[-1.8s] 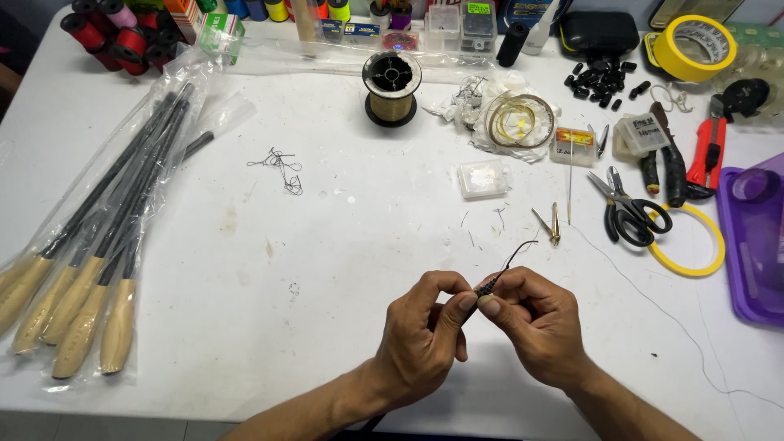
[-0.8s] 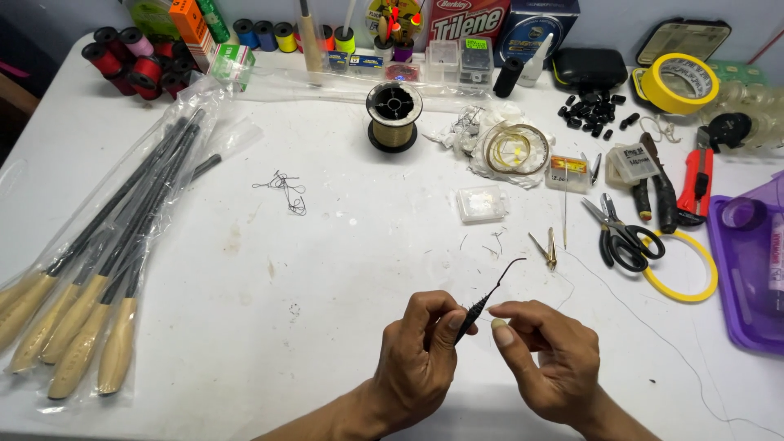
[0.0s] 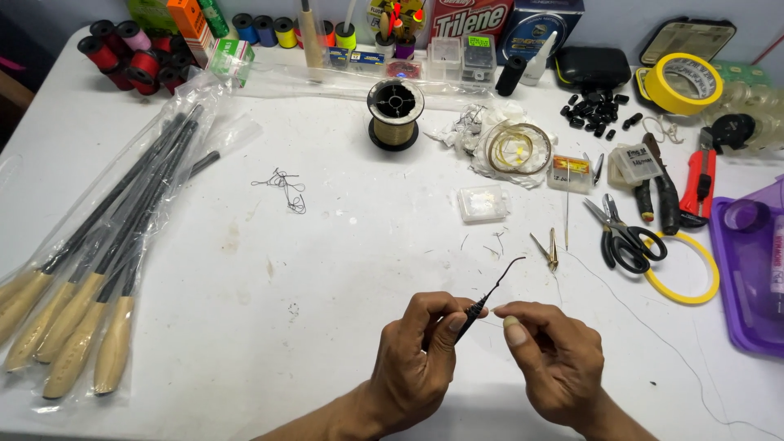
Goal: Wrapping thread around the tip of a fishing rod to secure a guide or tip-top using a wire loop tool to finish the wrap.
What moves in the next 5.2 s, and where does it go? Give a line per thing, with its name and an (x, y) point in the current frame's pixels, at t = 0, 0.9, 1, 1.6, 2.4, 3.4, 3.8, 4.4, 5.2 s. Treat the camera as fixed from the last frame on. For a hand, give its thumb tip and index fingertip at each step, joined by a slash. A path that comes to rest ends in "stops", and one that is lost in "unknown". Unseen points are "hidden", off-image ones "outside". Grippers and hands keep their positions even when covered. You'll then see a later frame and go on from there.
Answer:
black fishing rod with cord tip: (473, 312) (473, 315) (472, 313) (474, 313) (476, 313) (482, 323) (490, 333) (499, 323) (470, 309)
left hand: (456, 318)/(459, 315) (458, 318)/(459, 317) (456, 317)/(459, 316) (456, 319)/(461, 309) (463, 320)/(462, 319) (466, 326)/(465, 325) (474, 332)/(472, 335) (482, 353)/(485, 329) (465, 333)/(465, 304)
right hand: (515, 326)/(499, 314) (499, 334)/(491, 330) (500, 333)/(492, 327) (499, 331)/(498, 324) (500, 336)/(496, 329) (495, 339)/(487, 341) (494, 343)/(484, 340) (497, 338)/(492, 336) (512, 331)/(510, 340)

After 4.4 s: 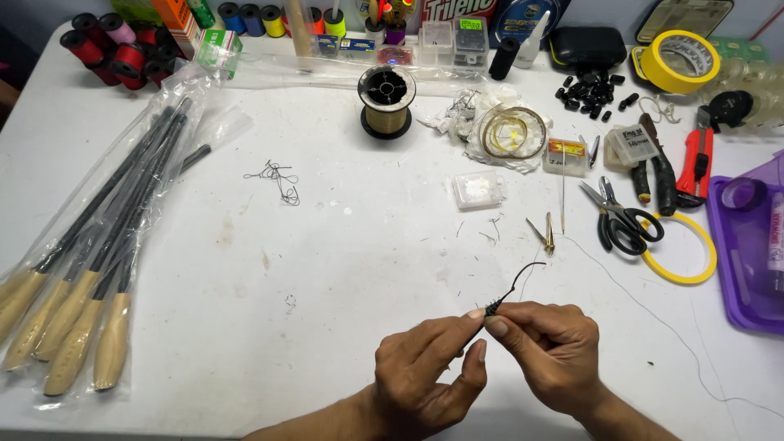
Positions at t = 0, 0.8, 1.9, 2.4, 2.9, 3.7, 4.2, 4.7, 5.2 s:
black fishing rod with cord tip: (491, 309) (462, 296) (461, 294) (454, 288) (451, 284) (452, 295) (453, 292) stops
thin strand of wrapping thread: (637, 303) (637, 301) (627, 301) (626, 300) (625, 301) (623, 301) stops
left hand: (474, 339)/(476, 315) (457, 319)/(456, 291) (452, 311)/(467, 293) (447, 308)/(464, 287) (445, 305)/(459, 281) (454, 318)/(441, 311) (455, 314)/(446, 308) (455, 315)/(457, 287) (450, 311)/(457, 294)
right hand: (491, 324)/(486, 322) (505, 316)/(504, 326) (504, 310)/(502, 315) (503, 312)/(502, 319) (505, 320)/(502, 324) (509, 312)/(505, 314) stops

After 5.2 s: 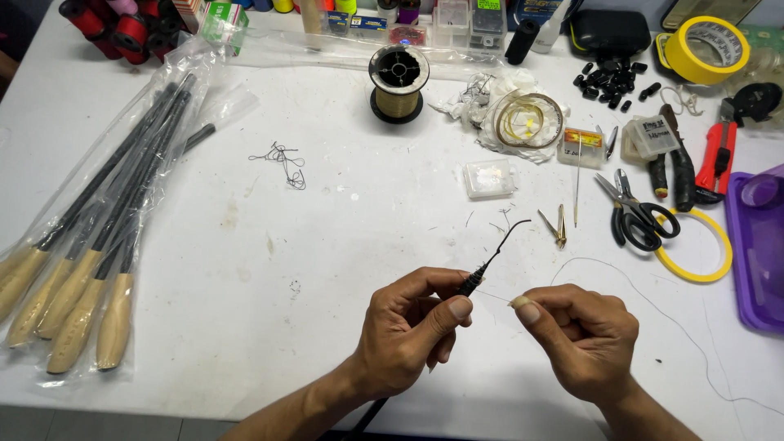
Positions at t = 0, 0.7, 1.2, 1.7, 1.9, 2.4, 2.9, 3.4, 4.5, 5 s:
black fishing rod with cord tip: (470, 283) (471, 284) (471, 285) (464, 289) (468, 283) (472, 283) (466, 285) (470, 283) (462, 286) (454, 274)
thin strand of wrapping thread: (642, 294) (642, 298) (642, 298) (641, 299) (642, 299) (644, 305) (644, 307) (643, 309) (645, 319) (648, 337)
left hand: (464, 304)/(470, 286) (460, 299)/(476, 301) (469, 307)/(461, 303) (473, 315)/(460, 295) (464, 303)/(461, 306) (465, 302)/(476, 298) (470, 310)/(455, 307) (465, 302)/(459, 307) (470, 310)/(447, 301) (460, 295)/(449, 293)

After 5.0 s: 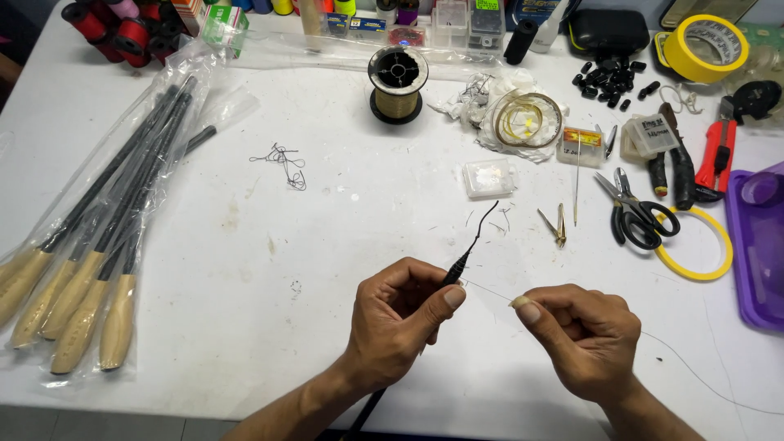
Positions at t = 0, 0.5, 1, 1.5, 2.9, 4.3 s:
black fishing rod with cord tip: (453, 273) (447, 271) (462, 275) (469, 286) (456, 269) (463, 282)
thin strand of wrapping thread: (647, 334) (654, 338) (648, 335) (647, 333) (651, 355) (653, 354)
left hand: (459, 294)/(449, 292) (460, 289)/(438, 286) (453, 286)/(473, 297) (473, 306)/(457, 310) (450, 284)/(457, 298) (465, 302)/(468, 299)

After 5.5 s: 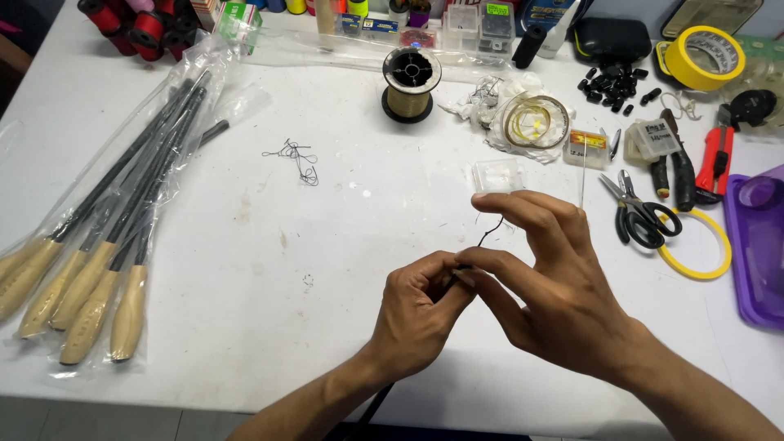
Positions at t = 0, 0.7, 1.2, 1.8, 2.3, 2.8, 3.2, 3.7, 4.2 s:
black fishing rod with cord tip: (456, 273) (467, 272) (462, 267) (469, 267) stops
thin strand of wrapping thread: hidden (661, 361) (578, 317) (573, 317) (650, 349) (647, 348) (646, 347) (645, 347) (556, 315)
metal nail clipper: (579, 216) (579, 216) (561, 217) (553, 224) (532, 274) (529, 277) (526, 281) (526, 282) (574, 239)
left hand: (476, 273)/(479, 287) (487, 282)/(486, 291) (483, 277)/(479, 292) (488, 279)/(484, 292) (495, 283)/(494, 292) (497, 284)/(496, 293) (496, 285)/(497, 293) (493, 283)/(497, 291) (493, 283)/(490, 293)
right hand: (466, 267)/(465, 255) (505, 272)/(503, 267) (552, 220)/(571, 213) (548, 229)/(557, 245) (535, 306)/(565, 269) (527, 309)/(559, 275) (523, 315)/(557, 286) (524, 316)/(556, 290) (565, 268)/(604, 249)

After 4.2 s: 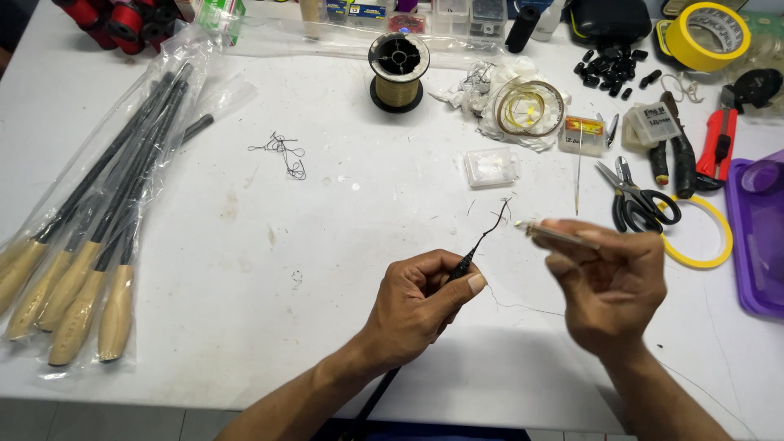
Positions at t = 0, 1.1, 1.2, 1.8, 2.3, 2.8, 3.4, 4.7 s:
thin strand of wrapping thread: (545, 312) (565, 315) (566, 316) (571, 314) (569, 312) (627, 336) (640, 348) (503, 272)
metal nail clipper: (554, 238) (554, 256) (557, 256) (566, 249) stops
left hand: (481, 280)/(477, 290) (478, 280)/(472, 295) (478, 280)/(472, 295) (478, 278)/(472, 295) (478, 280)/(473, 294) (482, 279)/(473, 296) (483, 286)/(473, 287) (452, 264)/(473, 274)
right hand: (555, 263)/(596, 243) (543, 244)/(559, 249) (544, 244)/(563, 254) (537, 243)/(555, 245) (530, 244)/(543, 237) (532, 298)/(491, 245) (513, 294)/(511, 301) (535, 284)/(530, 289)

